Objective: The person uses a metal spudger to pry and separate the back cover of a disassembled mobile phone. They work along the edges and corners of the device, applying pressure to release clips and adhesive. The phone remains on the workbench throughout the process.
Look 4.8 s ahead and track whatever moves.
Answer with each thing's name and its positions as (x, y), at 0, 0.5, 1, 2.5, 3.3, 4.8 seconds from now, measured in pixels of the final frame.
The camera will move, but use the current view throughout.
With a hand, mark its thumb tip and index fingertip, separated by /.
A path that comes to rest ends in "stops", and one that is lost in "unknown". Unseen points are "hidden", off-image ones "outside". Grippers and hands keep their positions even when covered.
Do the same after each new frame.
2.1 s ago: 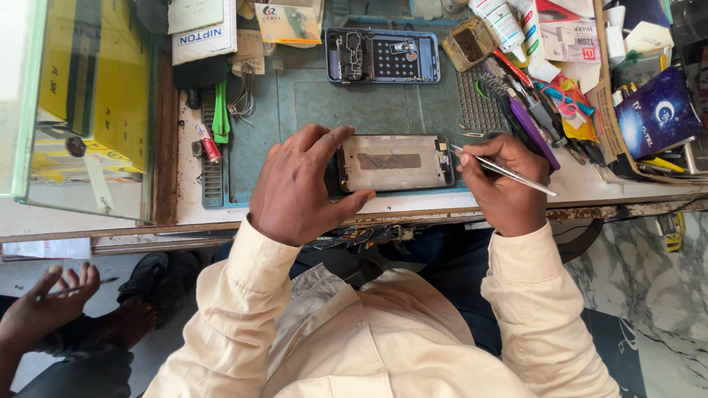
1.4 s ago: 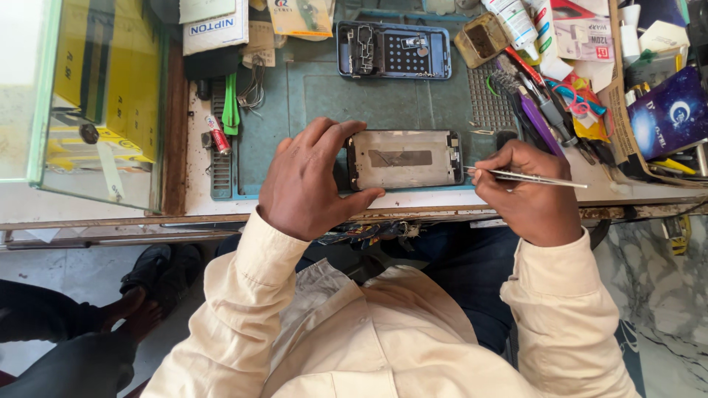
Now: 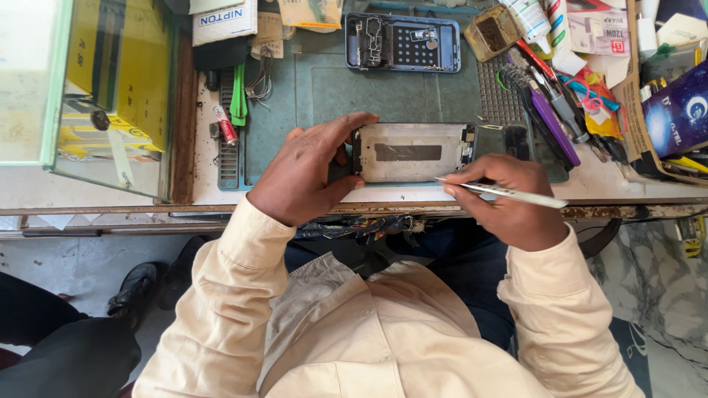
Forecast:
metal tweezers: (502, 192) (541, 203) (535, 192) (536, 191) (536, 193) (462, 187)
left hand: (358, 186)/(374, 117) (356, 176)/(375, 121) (355, 176)/(374, 123) (356, 176)/(373, 124) (358, 175)/(373, 122) (357, 169)/(373, 110)
right hand: (451, 189)/(461, 183) (495, 192)/(500, 186) (489, 185)/(493, 185) (489, 184)/(496, 181) (483, 188)/(494, 185) (415, 187)/(421, 179)

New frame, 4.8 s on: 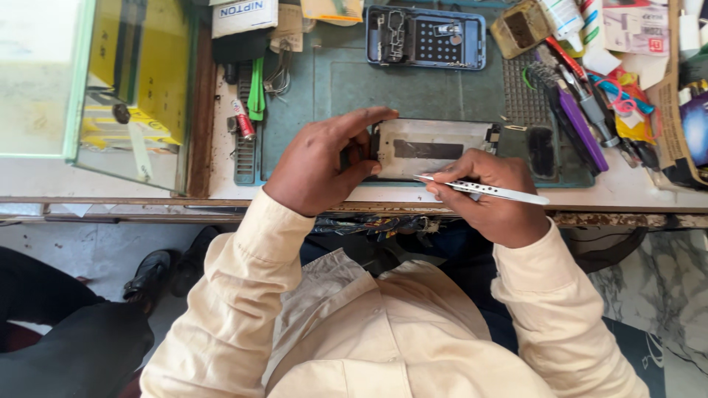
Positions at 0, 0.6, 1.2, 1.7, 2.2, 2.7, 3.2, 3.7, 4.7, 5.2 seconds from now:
metal tweezers: (482, 189) (440, 192) (438, 179) (436, 178) (433, 177) (431, 180) (437, 185) (473, 174) (550, 175) (565, 192)
left hand: (375, 167)/(393, 108) (365, 153)/(391, 110) (363, 151)/(389, 111) (364, 151)/(389, 108) (363, 152)/(387, 110) (361, 152)/(389, 110) (361, 153)/(388, 110) (373, 166)/(389, 113) stops
right hand: (433, 188)/(440, 180) (394, 192)/(402, 179) (393, 176)/(396, 164) (390, 174)/(397, 164) (387, 173)/(393, 168) (383, 173)/(391, 168) (388, 184)/(402, 179) (424, 183)/(437, 174) (496, 181)/(506, 170) (518, 178)/(528, 170)

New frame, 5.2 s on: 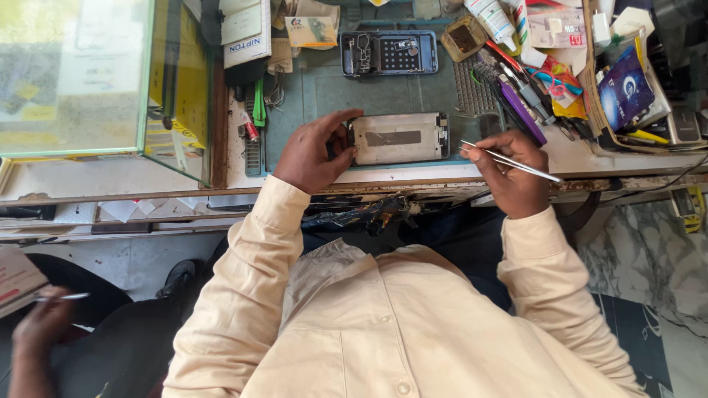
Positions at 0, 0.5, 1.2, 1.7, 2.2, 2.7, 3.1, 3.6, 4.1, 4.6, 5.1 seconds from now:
phone screen assembly with metal backing: (398, 138) (396, 140) (401, 133) (401, 133) (403, 135) (391, 111) stops
metal tweezers: (510, 161) (505, 162) (468, 133) (484, 137) (498, 154) (495, 143) (484, 138) (477, 146) (469, 117) (475, 121) (477, 120)
left hand: (352, 154)/(360, 112) (371, 175)/(359, 115) (371, 162)/(365, 112) (395, 163)/(379, 97) (388, 164)/(374, 109) (380, 141)/(363, 93) (385, 146)/(363, 85) (385, 145)/(365, 92) stops
right hand: (473, 155)/(480, 147) (473, 152)/(475, 144) (445, 117)/(447, 107) (458, 117)/(462, 108) (472, 135)/(474, 128) (470, 127)/(472, 117) (457, 122)/(460, 114) (454, 130)/(455, 120) (446, 104)/(448, 98) (449, 108)/(453, 100) (451, 106)/(452, 100)

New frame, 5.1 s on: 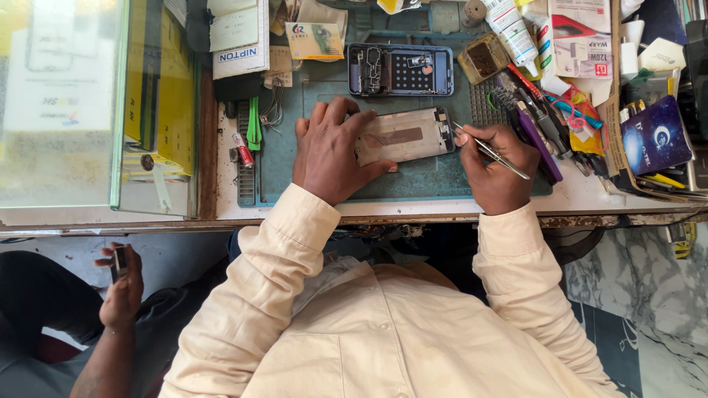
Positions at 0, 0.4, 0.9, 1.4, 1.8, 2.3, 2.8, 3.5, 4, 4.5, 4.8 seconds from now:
metal tweezers: (491, 151) (491, 151) (498, 146) (525, 148) (550, 145) (495, 127) (492, 118) (492, 118) (492, 118) hidden hidden
right hand: (465, 135)/(466, 129) (464, 134)/(467, 129) (463, 137)/(471, 128) (491, 129)/(493, 124) (512, 147)/(515, 162) (489, 148)/(517, 155) (488, 153)/(494, 151) (488, 158)/(494, 154) (479, 166)/(491, 160) (481, 160)/(485, 148) (479, 157)/(476, 138)

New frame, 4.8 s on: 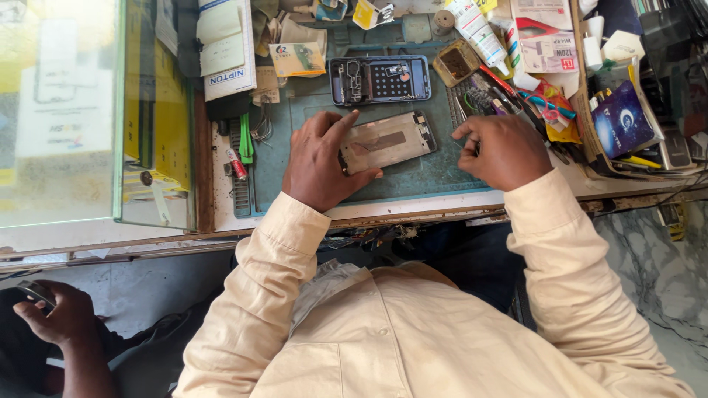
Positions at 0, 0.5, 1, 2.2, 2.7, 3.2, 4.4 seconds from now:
phone screen assembly with metal backing: (386, 142) (394, 151) (395, 153) (390, 151) (383, 145) stops
small thin metal pry pick: (460, 144) (438, 138) (439, 138) (443, 143) (441, 130) (438, 131) (438, 136)
left hand: (376, 178)/(357, 112) (384, 189)/(366, 116) (375, 201)/(353, 126) (358, 192)/(341, 141) (348, 181)/(335, 123) (366, 189)/(336, 116) (363, 178)/(338, 122)
right hand: (463, 155)/(459, 137) (440, 146)/(438, 135) (443, 145)/(443, 133) (448, 145)/(451, 139) (450, 133)/(449, 128) (447, 134)/(445, 129) (447, 140)/(444, 134)

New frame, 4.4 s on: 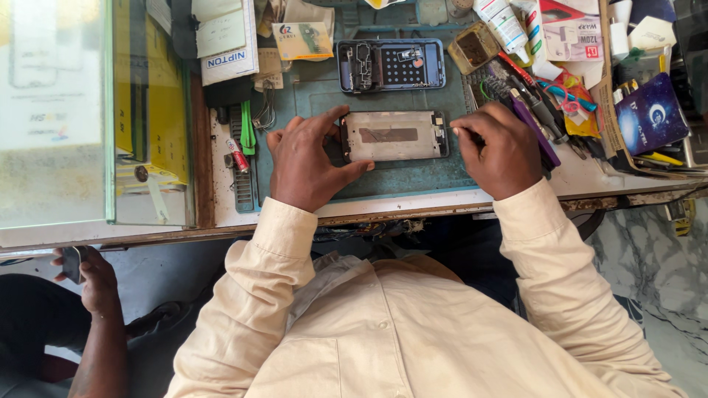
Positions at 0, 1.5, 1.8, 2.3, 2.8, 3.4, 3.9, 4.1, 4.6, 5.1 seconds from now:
right hand: (461, 132)/(458, 126) (457, 139)/(459, 135) (452, 134)/(456, 128) (454, 137)/(458, 132) (453, 133)/(457, 128) (452, 132)/(457, 127) (454, 131)/(455, 126) (458, 138)/(458, 133) (456, 144)/(459, 138) (459, 145)/(460, 140)

